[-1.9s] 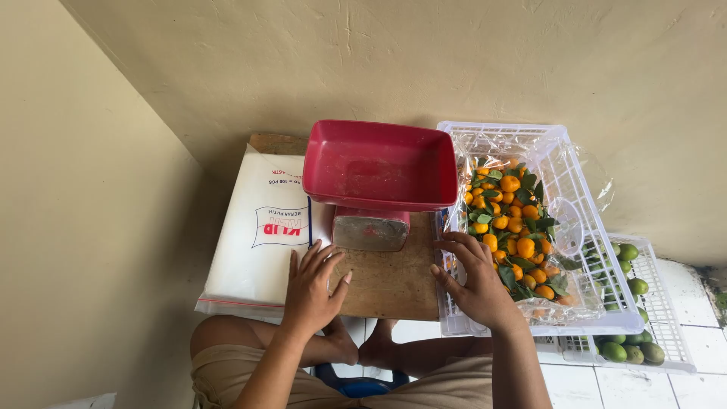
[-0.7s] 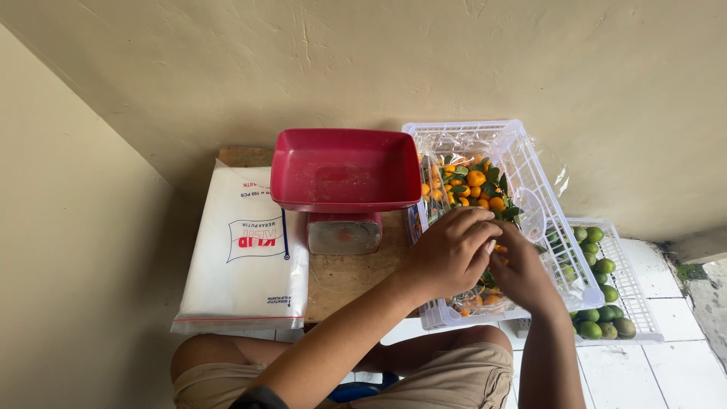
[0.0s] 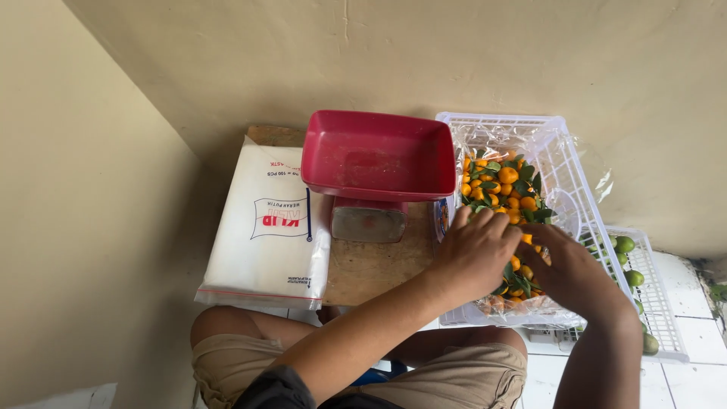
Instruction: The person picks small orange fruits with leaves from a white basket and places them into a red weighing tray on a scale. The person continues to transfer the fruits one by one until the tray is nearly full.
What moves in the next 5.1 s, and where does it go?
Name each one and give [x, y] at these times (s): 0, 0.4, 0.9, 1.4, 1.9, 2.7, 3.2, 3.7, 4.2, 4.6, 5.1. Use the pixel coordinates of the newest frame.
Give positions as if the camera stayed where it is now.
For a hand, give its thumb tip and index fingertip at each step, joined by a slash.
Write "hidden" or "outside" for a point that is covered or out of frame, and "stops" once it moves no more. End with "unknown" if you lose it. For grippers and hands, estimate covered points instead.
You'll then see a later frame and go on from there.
pair of small oranges on a stem: hidden hidden [496, 243] [492, 240] [530, 199] [473, 219] [402, 168] [384, 164] [378, 170] [375, 159] [384, 159]
left hand: [496, 248]/[510, 239] [476, 251]/[480, 226] [480, 254]/[483, 226] [483, 249]/[490, 234] [491, 242]/[495, 218] [457, 214]/[462, 204] [371, 176]/[384, 144] [370, 174]/[368, 157] [356, 172]/[360, 164] [352, 172]/[360, 149] [378, 176]/[393, 155]
right hand: [523, 249]/[515, 230] [500, 237]/[505, 213] [488, 249]/[491, 227] [483, 251]/[492, 233] [525, 220]/[544, 173] [480, 256]/[489, 215] [405, 184]/[411, 158] [392, 177]/[393, 158] [389, 176]/[385, 160] [385, 169]/[382, 153] [435, 164]/[433, 142]

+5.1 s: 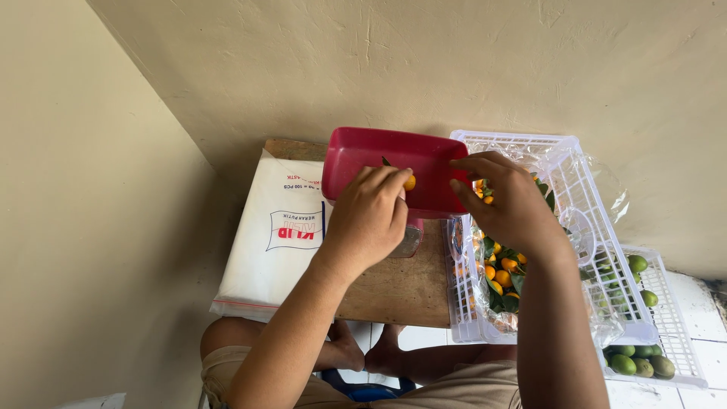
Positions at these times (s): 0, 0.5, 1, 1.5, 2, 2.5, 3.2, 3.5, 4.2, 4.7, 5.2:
small orange: hidden hidden hidden [491, 274] [487, 274] [501, 263] [520, 241] [498, 217] [420, 196] stops
left hand: [396, 197]/[410, 176] [492, 285]/[499, 270] [511, 277]/[527, 263] [488, 273]/[486, 253] [478, 280]/[474, 263] [481, 278]/[478, 258] [501, 271]/[512, 235] [485, 271]/[495, 225] [389, 208]/[392, 189] [396, 206]/[396, 192] [487, 264]/[501, 258]
right hand: [452, 186]/[450, 164] [509, 249]/[510, 230] [492, 282]/[492, 267] [492, 282]/[490, 264] [489, 284]/[483, 267] [498, 273]/[500, 257] [518, 258]/[528, 230] [494, 233]/[503, 207] [424, 202]/[422, 186] [460, 186]/[451, 177] [548, 223]/[544, 208]

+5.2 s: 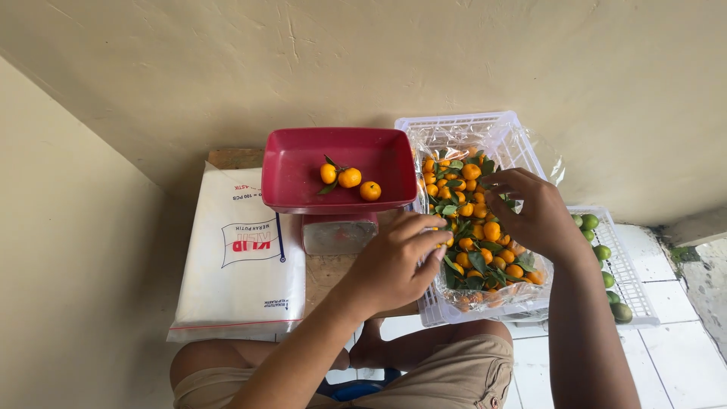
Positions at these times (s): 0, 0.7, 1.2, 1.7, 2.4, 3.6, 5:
plump orange: [492, 231] [490, 233] [485, 232] [478, 231] [476, 224] [394, 195] [371, 174]
left hand: [434, 248]/[448, 240] [482, 246]/[481, 233] [476, 258]/[477, 233] [479, 250]/[472, 224] [479, 235]/[474, 209] [389, 208]/[386, 179] [371, 211]/[377, 197]
right hand: [490, 199]/[485, 185] [483, 244]/[489, 223] [474, 243]/[481, 222] [465, 243]/[479, 227] [486, 224]/[483, 214] [405, 213]/[402, 181] [456, 184]/[456, 168]

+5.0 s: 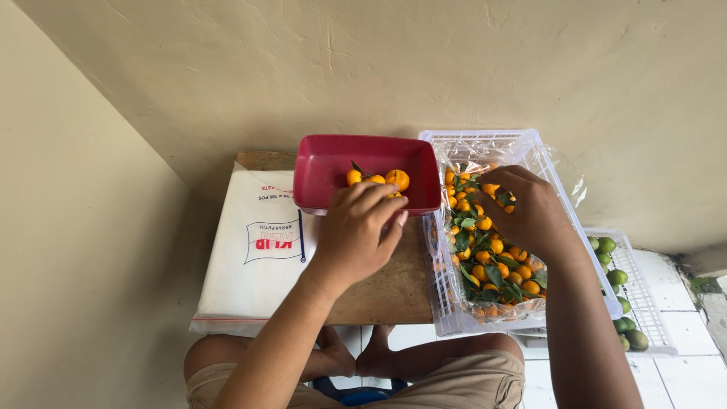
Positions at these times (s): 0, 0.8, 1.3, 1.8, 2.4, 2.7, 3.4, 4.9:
orange with long leafy stem: hidden hidden hidden [496, 232] [518, 217] [531, 212] [549, 208] [376, 165]
left hand: [399, 215]/[405, 202] [482, 250]/[489, 216] [466, 244]/[467, 223] [475, 245]/[472, 222] [499, 220]/[497, 198] [496, 220]/[496, 196] [510, 214]/[509, 192] [337, 173]/[341, 163]
right hand: [481, 194]/[481, 179] [504, 231]/[497, 206] [486, 242]/[487, 225] [492, 238]/[497, 227] [532, 206]/[516, 199] [549, 200]/[526, 199] [567, 199]/[548, 192] [395, 173]/[378, 167]

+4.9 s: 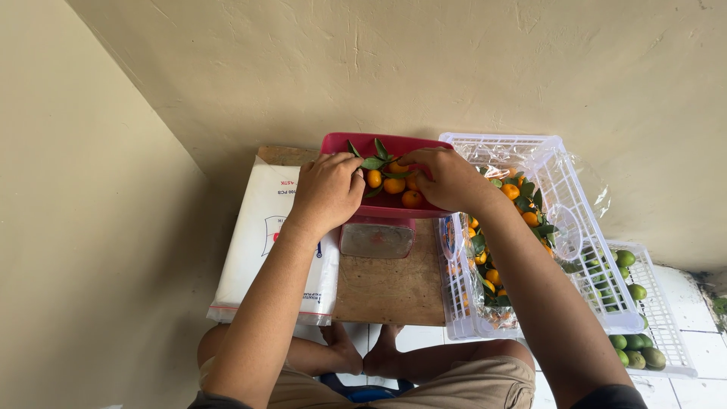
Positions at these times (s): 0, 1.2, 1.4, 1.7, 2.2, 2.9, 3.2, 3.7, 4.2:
small orange: hidden hidden hidden hidden hidden [485, 243] [498, 228] [508, 233] [504, 229]
left hand: [359, 172]/[363, 162] [488, 251]/[501, 239] [477, 252]/[484, 236] [472, 259]/[475, 237] [471, 259]/[476, 235] [472, 259]/[476, 236] [480, 253]/[485, 225] [504, 243]/[507, 221] [500, 240]/[501, 217]
right hand: [417, 175]/[400, 168] [503, 239]/[494, 224] [489, 247]/[480, 224] [472, 251]/[469, 228] [474, 258]/[472, 232] [475, 247]/[476, 238] [495, 222]/[495, 218] [513, 242]/[515, 227] [514, 231]/[498, 219]

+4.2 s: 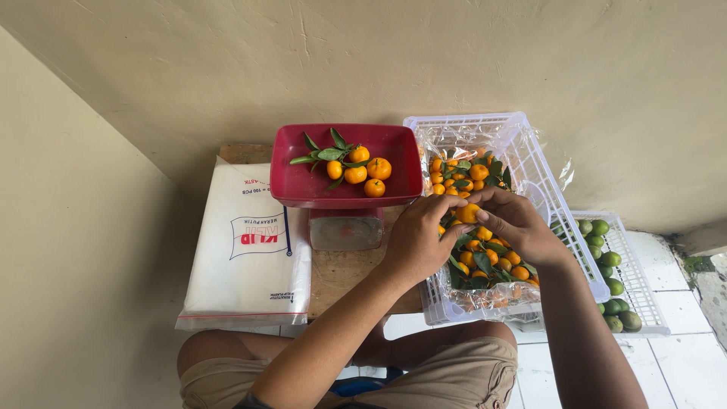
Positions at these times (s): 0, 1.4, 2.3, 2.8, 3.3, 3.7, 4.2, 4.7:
small orange: [468, 212] [355, 179] [353, 191] stops
left hand: [464, 225]/[464, 202] [333, 208]/[338, 186] [334, 213]/[343, 200] [335, 211]/[346, 198] [405, 237]/[430, 223] [468, 243]/[478, 229] [458, 254]/[451, 248] [456, 254]/[447, 252]
right hand: [478, 214]/[463, 203] [350, 187]/[348, 171] [359, 184]/[356, 178] [416, 187]/[410, 175] [483, 202]/[478, 188] [486, 214]/[481, 205] [475, 251]/[476, 242] [467, 259]/[469, 235]

